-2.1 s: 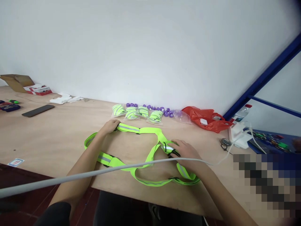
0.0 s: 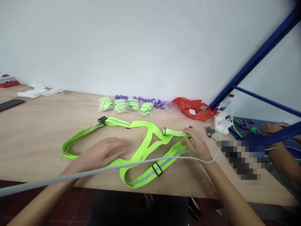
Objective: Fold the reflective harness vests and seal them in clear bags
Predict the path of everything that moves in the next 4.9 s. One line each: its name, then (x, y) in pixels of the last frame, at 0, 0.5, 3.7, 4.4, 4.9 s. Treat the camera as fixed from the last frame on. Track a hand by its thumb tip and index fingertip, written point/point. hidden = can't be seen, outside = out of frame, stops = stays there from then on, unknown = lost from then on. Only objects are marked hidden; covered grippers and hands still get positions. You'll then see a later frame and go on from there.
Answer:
neon green reflective harness vest: (142, 149) (138, 147) (130, 144) (147, 141) (156, 126)
left hand: (124, 152)/(130, 147) (109, 161)/(116, 152) (134, 101)/(134, 117) (135, 110)/(129, 109) (116, 87)/(95, 80)
right hand: (184, 137)/(181, 132) (163, 174)/(158, 164) (142, 116)/(151, 118) (159, 124)/(164, 115) (201, 106)/(207, 105)

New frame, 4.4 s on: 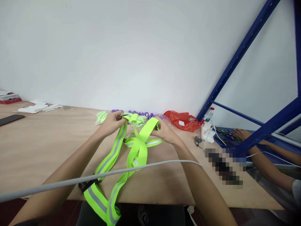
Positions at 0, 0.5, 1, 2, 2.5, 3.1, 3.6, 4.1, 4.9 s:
neon green reflective harness vest: (137, 148) (144, 133) (153, 105) (140, 118) (154, 118) (154, 122) (153, 122) (154, 124) (157, 122)
left hand: (128, 122)/(123, 121) (113, 104)/(98, 99) (104, 74)/(84, 77) (97, 85)/(87, 74) (110, 106)/(108, 101) (118, 112)/(103, 108) (117, 114)/(115, 114) (113, 114)/(107, 111) (102, 120)/(109, 104)
right hand: (147, 132)/(151, 125) (176, 117)/(181, 117) (195, 92)/(208, 90) (179, 112)/(182, 113) (197, 92)/(201, 97) (194, 97)/(198, 101) (194, 103)/(197, 107) (192, 108)/(195, 111) (199, 105)/(200, 109)

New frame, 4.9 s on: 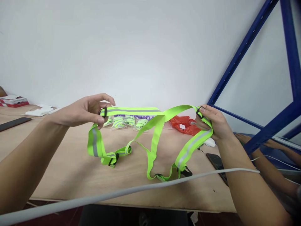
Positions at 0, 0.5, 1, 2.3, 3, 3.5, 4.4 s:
neon green reflective harness vest: (158, 124) (159, 122) (161, 111) (145, 157) (146, 160) (146, 157) (144, 156)
right hand: (198, 109)/(199, 113) (200, 105)/(202, 109) (239, 101)/(225, 95) (159, 134)/(160, 136) (169, 146)/(169, 144) (168, 144)/(168, 140) (112, 169)/(110, 157)

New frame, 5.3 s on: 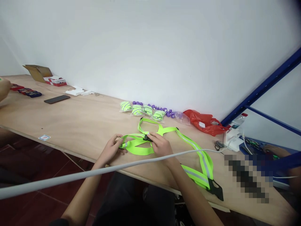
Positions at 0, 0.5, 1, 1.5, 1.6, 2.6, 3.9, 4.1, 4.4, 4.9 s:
neon green reflective harness vest: (160, 135) (159, 139) (163, 138) (166, 135) (166, 134) (164, 133) (164, 131) (163, 132) (161, 132) (159, 135)
left hand: (124, 137)/(123, 138) (124, 144)/(121, 136) (125, 139)/(122, 143) (133, 151)/(125, 145) (130, 151)/(125, 146) (127, 142)/(134, 139) (130, 143)/(135, 146) (130, 140)/(135, 138) (134, 136)/(134, 139) (137, 130)/(137, 133)
right hand: (154, 140)/(145, 135) (148, 148)/(139, 143) (155, 150)/(147, 143) (153, 138)/(148, 135) (153, 138)/(149, 135) (155, 136)/(152, 135) (150, 132)/(153, 130) (149, 133)/(153, 129) (146, 133)/(149, 130) unknown

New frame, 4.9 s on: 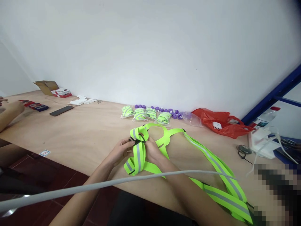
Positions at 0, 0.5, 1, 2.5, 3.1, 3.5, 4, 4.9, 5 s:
neon green reflective harness vest: (164, 146) (164, 143) (168, 153) (173, 155) (171, 151) (168, 149) (168, 154) (169, 160) (170, 159)
left hand: (136, 141)/(137, 144) (112, 127)/(112, 131) (88, 125)/(91, 126) (153, 174)/(157, 168) (125, 168)/(132, 157) (121, 169)/(123, 164) (125, 174)/(132, 168) (152, 208)/(163, 181) (151, 209)/(163, 182)

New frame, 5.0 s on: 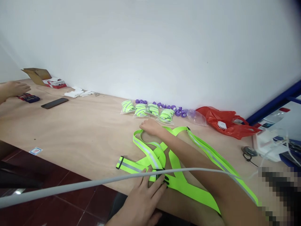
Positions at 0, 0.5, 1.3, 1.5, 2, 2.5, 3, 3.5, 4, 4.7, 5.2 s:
neon green reflective harness vest: (174, 160) (172, 155) (171, 158) (176, 161) (188, 173) (184, 171) (177, 170) (174, 168) (171, 167) (184, 163) (185, 160)
left hand: (154, 213)/(167, 185) (154, 210)/(167, 185) (156, 209)/(167, 187) (164, 183)/(172, 173) (195, 153)/(190, 150) (237, 190)/(227, 187) (189, 134)/(192, 129) (188, 133)/(188, 130) (186, 137)/(185, 135) (183, 118)/(182, 114) (163, 168)/(170, 162)
right hand: (146, 127)/(144, 129) (157, 108)/(156, 110) (181, 120)/(180, 115) (195, 134)/(194, 129) outside/(291, 219) (267, 217)/(266, 207) outside (211, 214)/(207, 196) (208, 213)/(202, 193) (209, 217)/(204, 196) (205, 216)/(202, 196)

